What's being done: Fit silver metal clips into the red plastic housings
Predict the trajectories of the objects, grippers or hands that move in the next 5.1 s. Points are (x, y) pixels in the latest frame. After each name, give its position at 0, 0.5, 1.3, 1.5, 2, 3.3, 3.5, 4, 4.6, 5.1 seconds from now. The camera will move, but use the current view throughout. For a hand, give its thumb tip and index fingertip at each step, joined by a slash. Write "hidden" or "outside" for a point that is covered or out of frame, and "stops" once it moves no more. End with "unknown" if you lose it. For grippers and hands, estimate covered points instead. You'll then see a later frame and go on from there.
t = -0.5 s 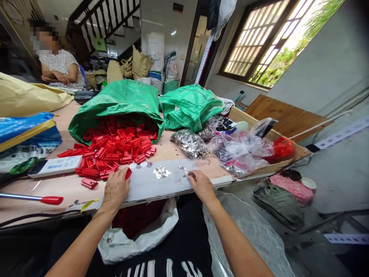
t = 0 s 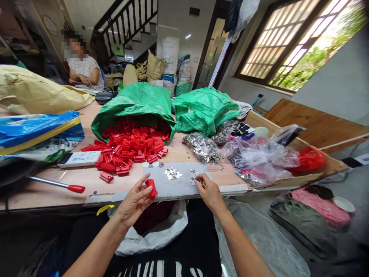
red plastic housing: (151, 188) (148, 197) (157, 215) (154, 200) (153, 197) (156, 210) (156, 213) (158, 215) (153, 203) (150, 201)
small yellow-handled awl: (201, 182) (176, 190) (170, 196) (174, 192) (169, 198) (168, 197) (169, 202) (169, 207) (181, 175) (180, 172)
left hand: (151, 187)/(149, 176) (155, 193)/(152, 185) (159, 198)/(158, 199) (156, 199)/(154, 192) (156, 204)/(154, 190) (158, 212)/(160, 200) (159, 216)/(161, 204) (159, 221)/(161, 208) (154, 206)/(152, 196) (151, 203)/(150, 195)
right hand: (196, 180)/(195, 179) (169, 192)/(167, 192) (164, 198)/(163, 200) (168, 194)/(166, 196) (166, 199)/(162, 200) (160, 205)/(167, 203) (160, 211)/(166, 206) (165, 218)/(167, 208) (181, 177)/(179, 176) (180, 174)/(180, 175)

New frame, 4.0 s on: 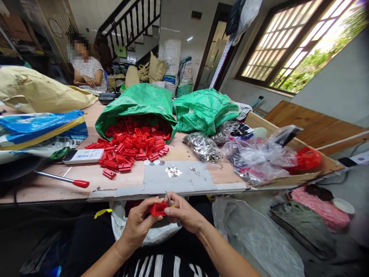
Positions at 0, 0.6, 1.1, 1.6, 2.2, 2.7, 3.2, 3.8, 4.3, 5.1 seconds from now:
red plastic housing: (159, 209) (154, 197) (152, 196) (153, 190) (153, 187) (152, 187) (152, 185) (152, 184) (151, 185) (149, 196)
small yellow-handled awl: (170, 201) (181, 173) (181, 170) (178, 177) (163, 191) (168, 184) (166, 189) (161, 189) (163, 185) hidden
left hand: (160, 214)/(162, 202) (155, 200)/(154, 192) (153, 197)/(151, 190) (152, 188)/(152, 178) (154, 187)/(153, 175) (157, 191)/(153, 180) (155, 190)/(157, 177) (156, 190)/(157, 181) (156, 190)/(155, 182) (145, 188)/(150, 190)
right hand: (166, 210)/(167, 203) (182, 174)/(180, 174) (180, 172)/(180, 173) (173, 180)/(171, 180) (163, 195)/(157, 195) (167, 187)/(162, 185) (164, 190)/(160, 189) (163, 189)/(159, 190) (163, 189)/(158, 185) (157, 196)/(149, 190)

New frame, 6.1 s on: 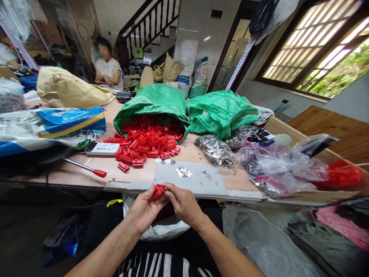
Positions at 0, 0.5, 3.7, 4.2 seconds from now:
red plastic housing: (165, 155) (165, 155) (157, 210) (156, 211)
left hand: (155, 185)/(161, 186) (158, 205)/(156, 202) (158, 213)/(157, 198) (157, 211)/(154, 195)
right hand: (167, 191)/(161, 186) (172, 181)/(167, 180) (271, 173)/(266, 172) (213, 181)/(211, 180)

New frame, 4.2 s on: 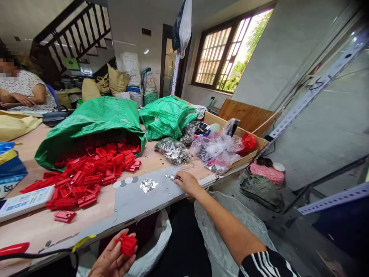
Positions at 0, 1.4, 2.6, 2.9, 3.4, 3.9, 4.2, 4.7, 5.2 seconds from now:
red plastic housing: (127, 245) (126, 223) stops
left hand: (125, 246)/(120, 227) (128, 230)/(125, 214) (125, 230)/(125, 214) (125, 227)/(125, 213) (124, 229)/(125, 213) (126, 230)/(127, 214) stops
right hand: (177, 181)/(176, 180) (137, 217)/(131, 220) (135, 215)/(135, 218) (135, 224)/(127, 222) (137, 221)/(133, 221) (141, 221)/(136, 223) (142, 221)/(134, 224) (142, 221)/(133, 224) (140, 217)/(135, 219)

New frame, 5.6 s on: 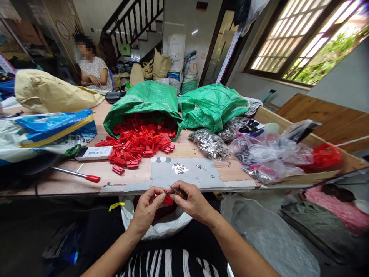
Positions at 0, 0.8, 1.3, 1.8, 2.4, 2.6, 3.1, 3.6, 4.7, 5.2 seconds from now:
red plastic housing: (167, 200) (165, 198) (161, 191) (161, 195) (161, 195) (161, 195) (162, 197) (164, 202) (166, 202) (163, 195)
small yellow-handled awl: (178, 192) (175, 192) (177, 189) (174, 191) (176, 187) (176, 188) (176, 191) (177, 195) (177, 193) (189, 177)
left hand: (164, 194)/(166, 196) (164, 193)/(165, 197) (162, 196)/(158, 180) (163, 200)/(162, 187) (163, 198)/(161, 187) (164, 199)/(162, 187) (165, 202)/(163, 191) (167, 206)/(166, 195) (168, 205)/(166, 195) (164, 199)/(161, 190)
right hand: (173, 195)/(170, 194) (172, 194)/(172, 198) (173, 190)/(175, 195) (170, 192)/(172, 197) (168, 191)/(171, 193) (167, 192)/(171, 194) (166, 196)/(170, 194) (168, 205)/(170, 197) (171, 205)/(174, 197) (181, 178)/(180, 177)

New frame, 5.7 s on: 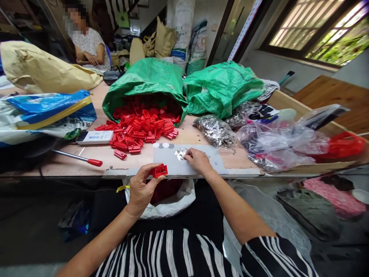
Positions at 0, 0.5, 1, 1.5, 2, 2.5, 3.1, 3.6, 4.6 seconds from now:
red plastic housing: (160, 171) (160, 172) (160, 172) (161, 166) (161, 164) (163, 165) (163, 167) (164, 167) (167, 172)
small yellow-handled awl: (188, 154) (190, 152) (186, 151) (186, 152) (176, 168) (183, 165) (177, 171) (175, 172) (178, 166)
left hand: (163, 175)/(159, 165) (162, 174)/(157, 165) (162, 173)/(158, 162) (161, 163)/(159, 155) (162, 162)/(161, 153) (165, 168)/(162, 156) (167, 173)/(168, 161) (167, 173)/(169, 162) (174, 178)/(171, 167)
right hand: (185, 155)/(186, 156) (187, 155)/(187, 156) (185, 154)/(185, 155) (182, 156)/(180, 156) (171, 169)/(168, 171) (176, 167)/(173, 164) (176, 173)/(172, 171) (176, 174)/(170, 173) (173, 172)/(177, 169)

